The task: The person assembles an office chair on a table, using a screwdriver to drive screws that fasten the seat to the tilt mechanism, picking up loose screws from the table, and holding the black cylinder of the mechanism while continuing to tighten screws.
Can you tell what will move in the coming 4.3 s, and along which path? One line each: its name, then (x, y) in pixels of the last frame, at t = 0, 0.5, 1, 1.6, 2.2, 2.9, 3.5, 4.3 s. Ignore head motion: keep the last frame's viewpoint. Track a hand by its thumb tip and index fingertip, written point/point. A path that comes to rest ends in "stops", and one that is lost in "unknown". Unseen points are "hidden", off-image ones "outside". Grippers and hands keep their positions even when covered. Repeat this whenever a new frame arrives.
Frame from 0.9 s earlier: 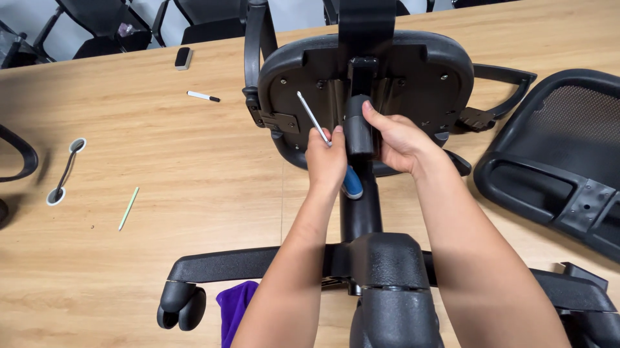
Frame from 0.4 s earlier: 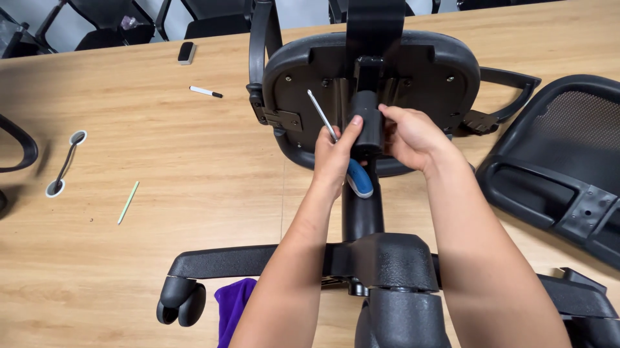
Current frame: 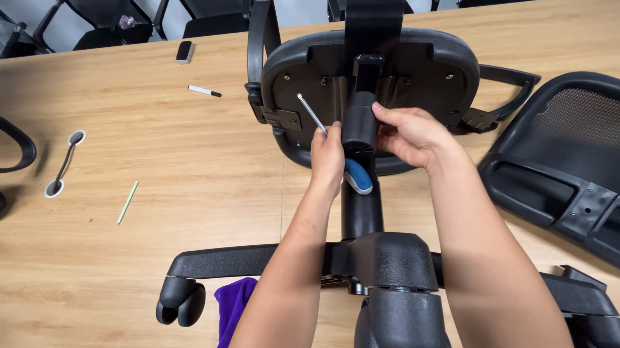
left hand: (336, 122)/(341, 131) (364, 123)/(339, 132) (362, 123)/(340, 134) (342, 124)/(334, 128) (348, 117)/(343, 128) (329, 116)/(323, 127) (349, 118)/(350, 122) (345, 118)/(351, 120)
right hand: (377, 104)/(368, 113) (378, 93)/(371, 114) (384, 99)/(374, 109) (386, 103)/(376, 111) (387, 97)/(372, 105) (387, 92)/(380, 107) (372, 101)/(359, 114) (391, 90)/(368, 118)

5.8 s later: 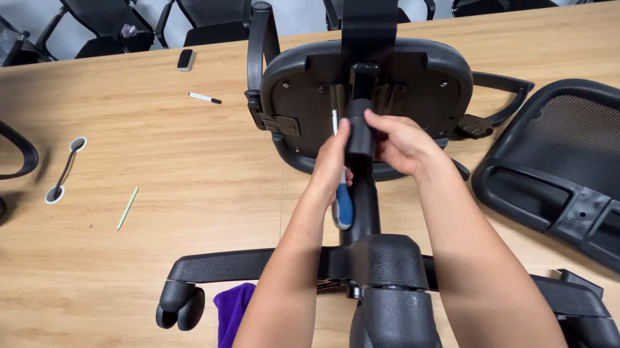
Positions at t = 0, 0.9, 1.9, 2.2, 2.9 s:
left hand: (345, 120)/(358, 144) (345, 127)/(359, 150) (357, 126)/(354, 153) (360, 133)/(354, 147) (355, 128)/(358, 157)

